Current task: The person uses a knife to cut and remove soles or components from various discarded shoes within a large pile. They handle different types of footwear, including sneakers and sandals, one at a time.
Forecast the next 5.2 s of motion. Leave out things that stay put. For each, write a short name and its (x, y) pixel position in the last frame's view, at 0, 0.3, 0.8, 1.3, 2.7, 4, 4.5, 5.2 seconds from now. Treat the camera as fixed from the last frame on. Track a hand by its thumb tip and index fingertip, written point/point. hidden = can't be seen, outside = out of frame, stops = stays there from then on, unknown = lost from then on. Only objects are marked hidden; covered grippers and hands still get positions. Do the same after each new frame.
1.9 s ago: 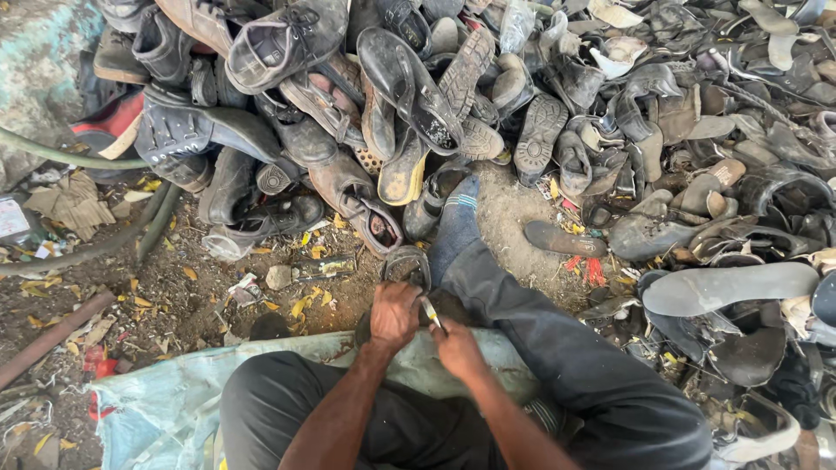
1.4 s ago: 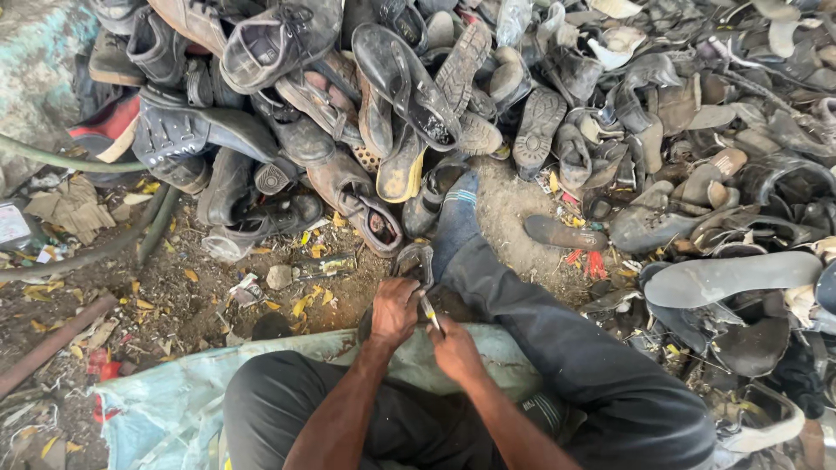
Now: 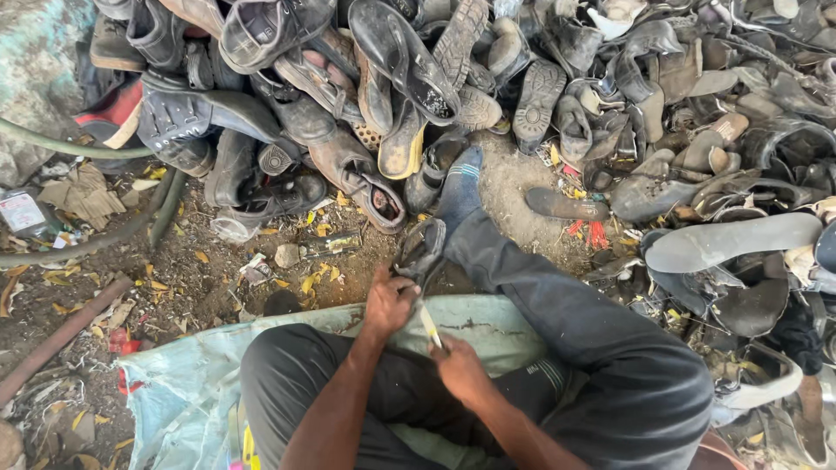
knife with yellow-banded handle: (430, 328) (425, 324) (419, 349) (418, 358) (450, 338) (417, 294) (409, 311) (395, 309)
worn grey shoe upper: (418, 255) (422, 254) (419, 267) (422, 270) (407, 277) (396, 268) (386, 271) (368, 264)
brown shoe sole: hidden hidden hidden hidden (427, 309) (411, 318) (410, 305) (408, 285)
left hand: (417, 293)/(413, 286) (419, 293)/(417, 286) (416, 289)/(418, 285) (413, 287)/(418, 286) (413, 301)/(396, 294) (397, 287)/(386, 289) (380, 280)/(368, 285) (359, 280)/(350, 288)
right hand: (430, 351)/(434, 352) (425, 340)/(427, 338) (411, 363)/(412, 371) (405, 371)/(408, 373) (449, 370)/(457, 351) (422, 303)/(420, 295) (416, 324)/(414, 319) (408, 325)/(408, 321)

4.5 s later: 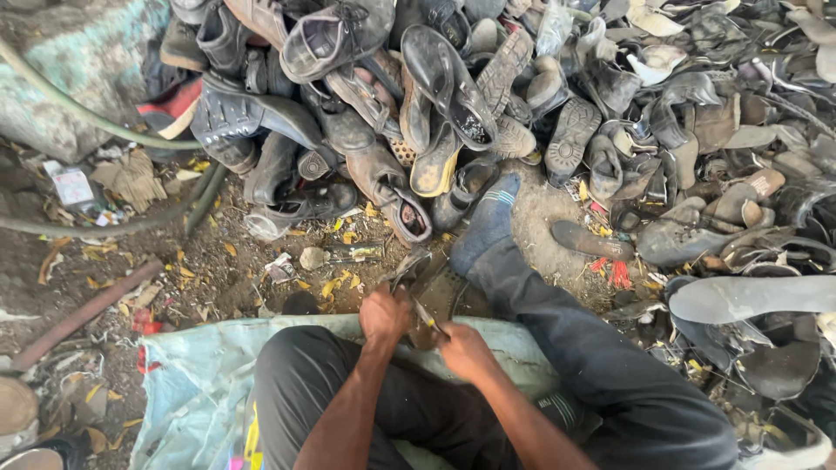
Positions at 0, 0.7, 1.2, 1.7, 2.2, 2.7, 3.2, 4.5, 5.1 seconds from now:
knife with yellow-banded handle: (428, 320) (416, 316) (465, 306) (496, 323) (496, 313) (463, 318) (447, 327) (453, 316) (449, 309)
worn grey shoe upper: (409, 277) (394, 268) (338, 268) hidden hidden hidden hidden hidden hidden
brown shoe sole: (430, 313) (431, 294) (441, 304) (434, 312) (427, 318) hidden hidden hidden hidden
brown leather lace-up shoe: (389, 193) (389, 193) (389, 193) (389, 193) (389, 193) (389, 193) (396, 180) (392, 192) (386, 218)
left hand: (402, 285)/(390, 289) (384, 282)/(374, 289) (342, 275)/(323, 273) (497, 283)/(479, 261) (395, 325)/(405, 331) (280, 320)/(277, 301) (446, 189)/(440, 159) (376, 201)/(377, 190) (358, 221)/(350, 226)
right hand: (434, 333)/(433, 328) (428, 334)/(427, 329) (472, 344)/(478, 322) (497, 358)/(503, 348) (491, 347)/(494, 333) (464, 356)/(470, 339) (455, 367)/(457, 337) (456, 355)/(459, 328) (456, 351)/(457, 323)

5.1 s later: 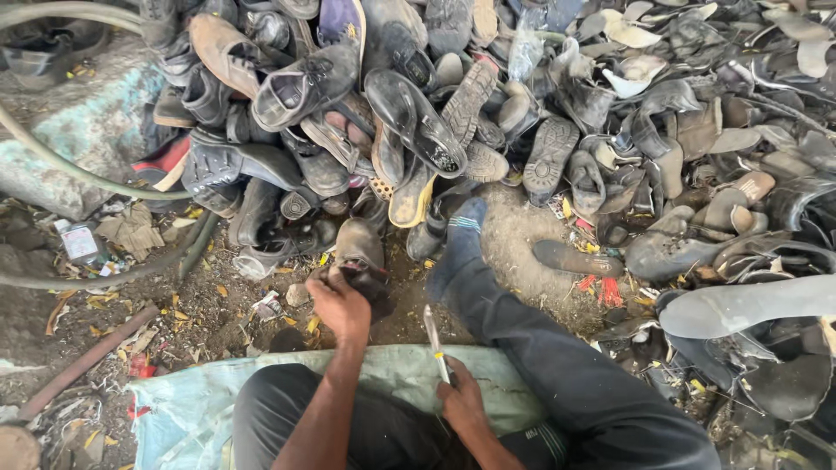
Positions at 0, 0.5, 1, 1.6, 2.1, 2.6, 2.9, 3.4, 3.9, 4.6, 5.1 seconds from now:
knife with yellow-banded handle: (435, 345) (460, 384) (448, 344) (463, 335) (444, 333) (441, 346) (428, 346) (416, 334) (398, 323) (403, 332) (402, 337)
brown leather lace-up shoe: (359, 261) (352, 292) (350, 279) (395, 308) (387, 305) (377, 319) (386, 312) (388, 299) (379, 303) stops
left hand: (333, 267)/(326, 272) (502, 316)/(496, 296) (376, 322)/(367, 314) (386, 338)/(388, 336) (377, 320)/(381, 320) (381, 332)/(383, 330) (391, 334)/(391, 325) (381, 327)/(381, 323) (382, 334)/(384, 332) (379, 335)/(377, 331) (381, 333)/(376, 328)
right hand: (443, 388)/(445, 358) (452, 390)/(459, 363) (453, 377)/(460, 353) (466, 371)/(473, 350) (454, 381)/(455, 356) (447, 379)/(450, 365) (439, 384)/(440, 371) (435, 365)/(433, 338) (408, 340)/(405, 323) (417, 361)/(414, 341) (410, 354)/(409, 336)

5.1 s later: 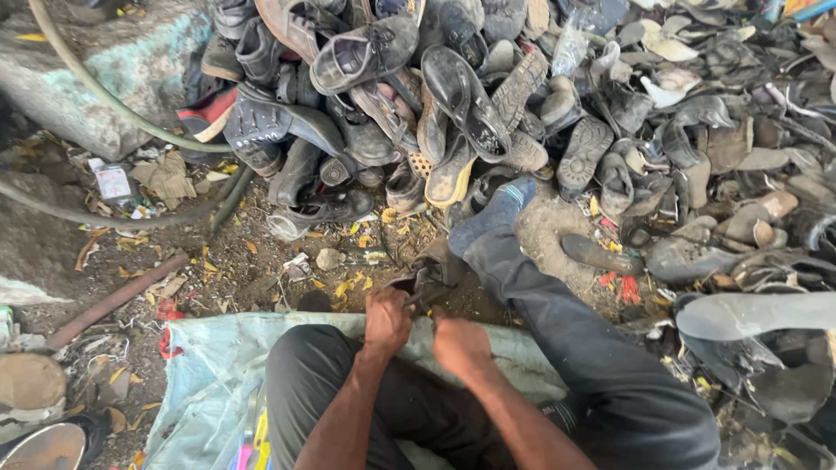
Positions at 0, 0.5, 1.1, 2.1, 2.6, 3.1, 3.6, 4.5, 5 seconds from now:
knife with yellow-banded handle: (431, 313) (425, 316) (416, 347) (464, 330) (473, 351) (469, 349) (457, 352) (474, 358) (474, 311)
brown leather lace-up shoe: (425, 278) (429, 278) (431, 279) (442, 274) (449, 276) (455, 282) (463, 288) (461, 291) (417, 292)
left hand: (409, 307)/(406, 302) (412, 311)/(407, 303) (416, 304)/(412, 294) (464, 307)/(453, 303) (471, 305)/(468, 304) (471, 299)/(471, 299) (461, 284)/(465, 283) (456, 322)/(457, 318) (458, 287)/(458, 279)
right hand: (438, 330)/(437, 313) (428, 327)/(428, 334) (410, 360)/(410, 361) (468, 340)/(460, 339) (477, 365)/(471, 364) (465, 361)/(467, 356) (451, 357)/(449, 357) (468, 373)/(475, 358) (474, 323)/(471, 317)

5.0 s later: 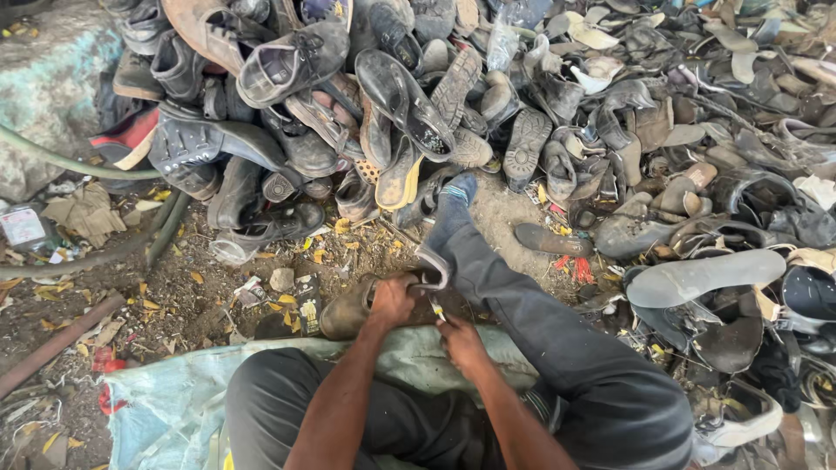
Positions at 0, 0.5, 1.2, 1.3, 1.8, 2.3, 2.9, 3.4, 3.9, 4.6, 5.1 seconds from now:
knife with yellow-banded handle: (438, 311) (430, 321) (412, 322) (411, 334) (388, 363) (441, 340) (430, 322) (425, 323) (420, 336) (409, 343) (396, 334)
brown leather lace-up shoe: (379, 300) (379, 295) (371, 294) (370, 295) (368, 282) (388, 291) (394, 282) (393, 282) (390, 277) (384, 278) (381, 277)
left hand: (419, 289)/(418, 281) (418, 286)/(412, 278) (410, 279)/(406, 273) (409, 277)/(405, 272) (403, 270)/(401, 268) (408, 289)/(397, 275) (416, 279)/(404, 265) (414, 277)/(404, 278) (409, 271)/(400, 274) (398, 268)/(391, 279) (384, 265)/(385, 274)
right hand: (438, 322)/(435, 317) (427, 330)/(429, 322) (410, 334)/(408, 336) (409, 346)/(411, 346) (391, 390)/(393, 377) (437, 366)/(435, 359) (432, 338)/(434, 325) (425, 337)/(428, 331) (422, 350)/(422, 345) (404, 353)/(403, 357) (392, 349)/(390, 356)

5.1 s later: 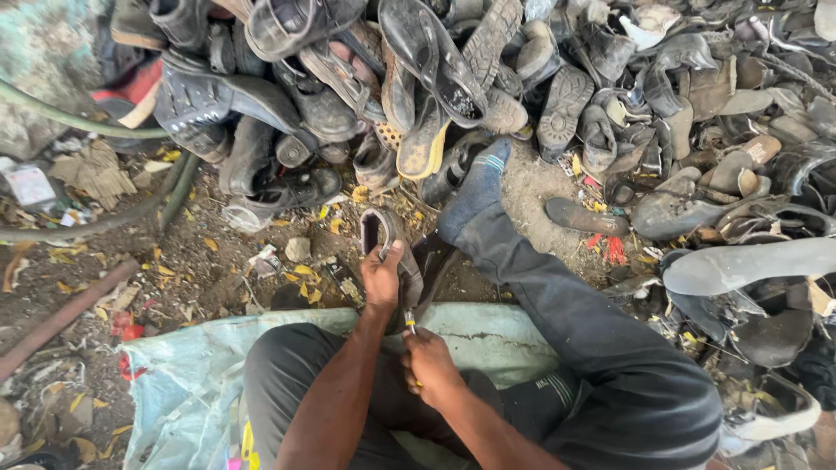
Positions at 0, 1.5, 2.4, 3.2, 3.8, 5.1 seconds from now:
knife with yellow-banded handle: (409, 320) (471, 326) (456, 320) (444, 336) (441, 348) (421, 254)
brown leather lace-up shoe: (395, 257) (436, 258) (431, 274) (431, 281) (420, 283) (411, 273)
left hand: (397, 245)/(399, 254) (459, 277)/(447, 289) (436, 297)/(435, 302) (409, 298)/(402, 300) (389, 307)/(372, 302) (412, 261)/(399, 254)
right hand: (405, 336)/(402, 342) (466, 351)/(465, 352) (455, 365)/(465, 360) (447, 369)/(459, 355) (452, 384)/(459, 366) (439, 278)/(426, 252)

